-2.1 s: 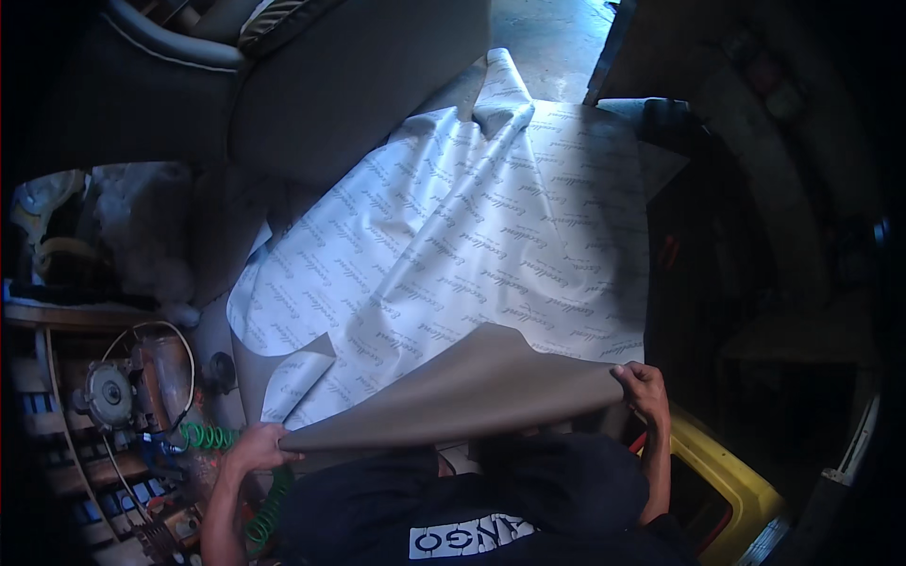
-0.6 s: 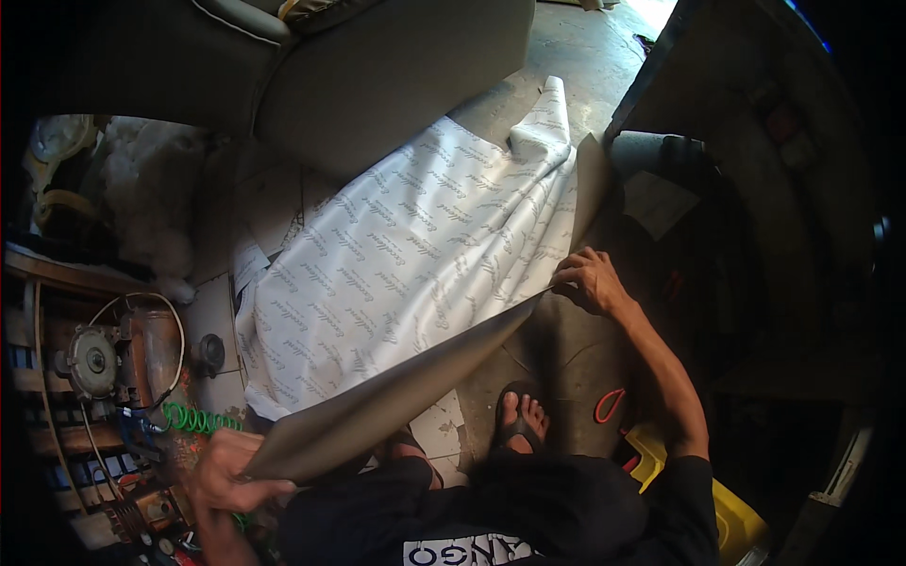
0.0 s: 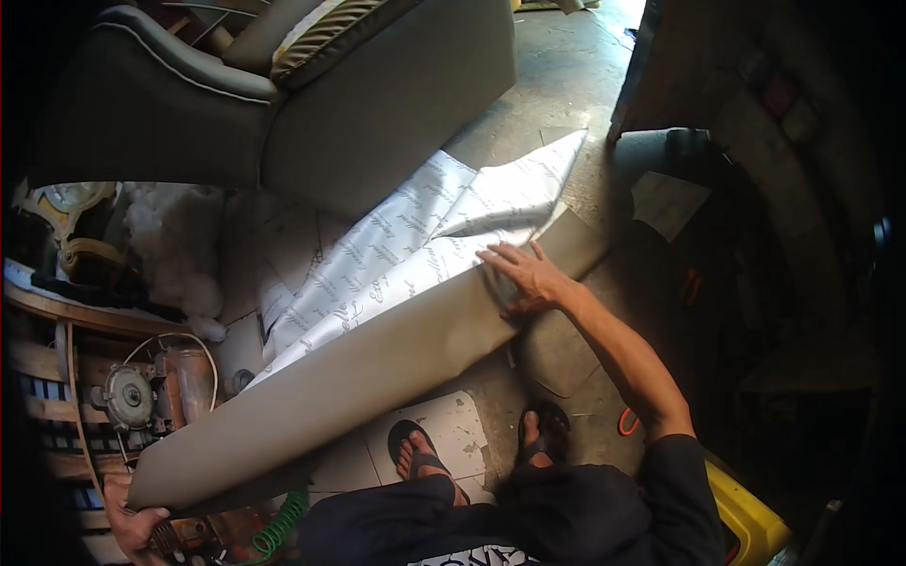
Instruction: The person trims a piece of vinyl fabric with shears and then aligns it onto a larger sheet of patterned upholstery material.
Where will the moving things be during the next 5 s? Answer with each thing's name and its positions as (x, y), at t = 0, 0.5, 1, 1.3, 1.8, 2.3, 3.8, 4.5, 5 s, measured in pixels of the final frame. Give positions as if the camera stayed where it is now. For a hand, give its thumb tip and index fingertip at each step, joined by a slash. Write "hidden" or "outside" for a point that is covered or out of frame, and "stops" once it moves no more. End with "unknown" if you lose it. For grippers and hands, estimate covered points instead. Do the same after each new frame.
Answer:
large brown vinyl sheet with white printed backing: (389, 333) (319, 288) (231, 194) (389, 332) (362, 385) (419, 369) (450, 355) (443, 320) (433, 313)
left hand: (160, 514)/(137, 489) (103, 326)/(102, 311) (113, 435)/(112, 409) (216, 512)/(203, 497) (212, 493)/(203, 483) (251, 490)/(231, 466) (278, 265)/(273, 263) (372, 386)/(368, 371) (323, 393)/(313, 382)
right hand: (510, 310)/(485, 255) (640, 111)/(626, 103) (818, 223)/(806, 202) (687, 376)/(674, 371) (663, 341)/(666, 343) (671, 379)/(667, 377) (656, 390)/(675, 379) (645, 323)/(658, 321) (646, 322)/(653, 324)

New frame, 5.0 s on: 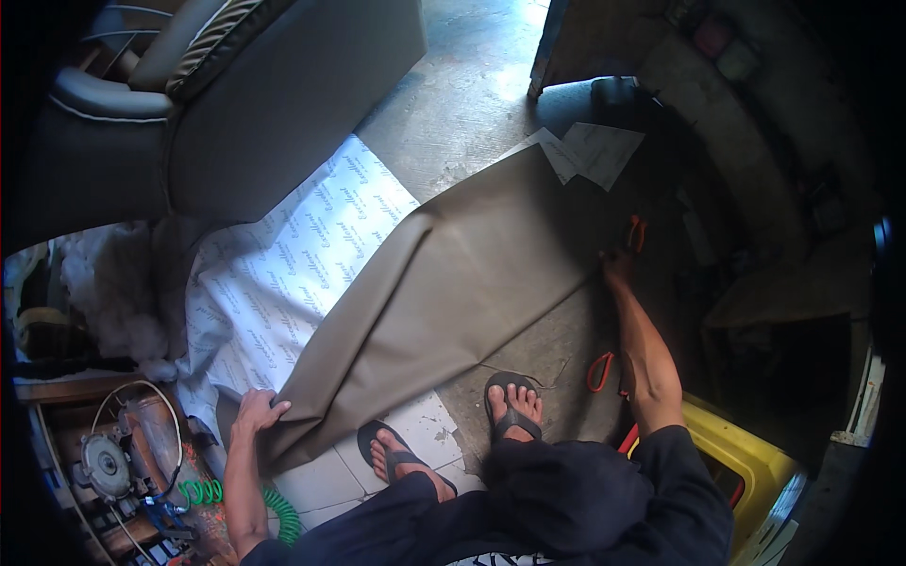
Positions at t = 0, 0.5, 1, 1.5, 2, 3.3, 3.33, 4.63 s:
large brown vinyl sheet with white printed backing: (375, 290) (359, 320) (322, 342) (334, 353) (338, 334) (345, 315) stops
left hand: (285, 404)/(273, 397) (247, 468)/(235, 456) (267, 480)/(260, 479) (286, 549)/(286, 549) (275, 507)/(260, 500) (324, 286)/(334, 273) (318, 288)/(331, 279) (332, 271)/(332, 264)
right hand: (599, 252)/(606, 252) (610, 244)/(627, 222) (465, 294)/(441, 255) (467, 314)/(443, 278) (473, 300)/(450, 272) (426, 280)/(424, 273) (420, 287)/(416, 280) (427, 282)/(424, 274)

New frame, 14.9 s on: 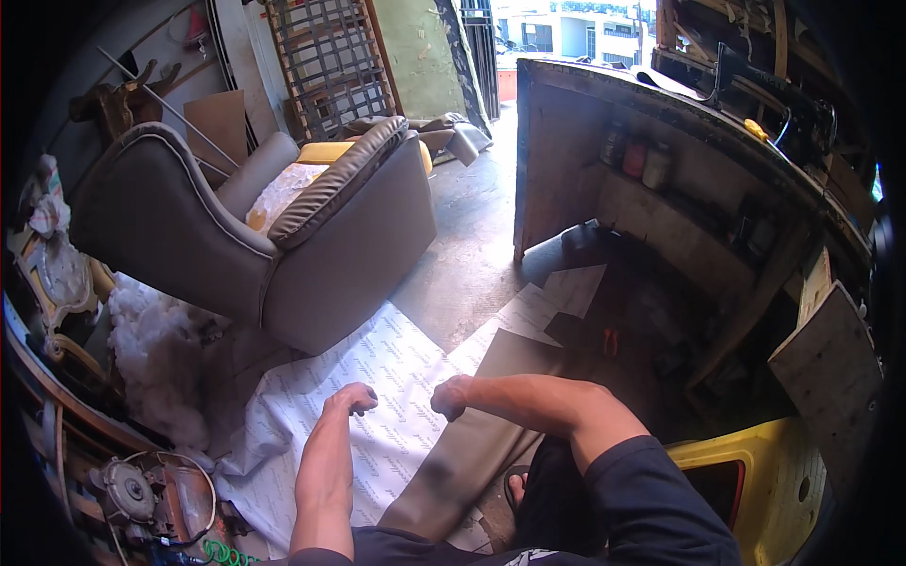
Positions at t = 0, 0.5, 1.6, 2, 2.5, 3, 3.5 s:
left hand: (372, 406)/(372, 404) (378, 403)/(378, 401) (368, 414)/(369, 414) (353, 437)/(352, 433) (384, 418)/(377, 410) (417, 381)/(403, 382) (439, 398)/(430, 384)
right hand: (451, 415)/(447, 411) (456, 412)/(454, 409) (464, 337)/(458, 325) (589, 465)/(590, 465) (600, 354)/(600, 343) (815, 439)/(818, 370) unknown

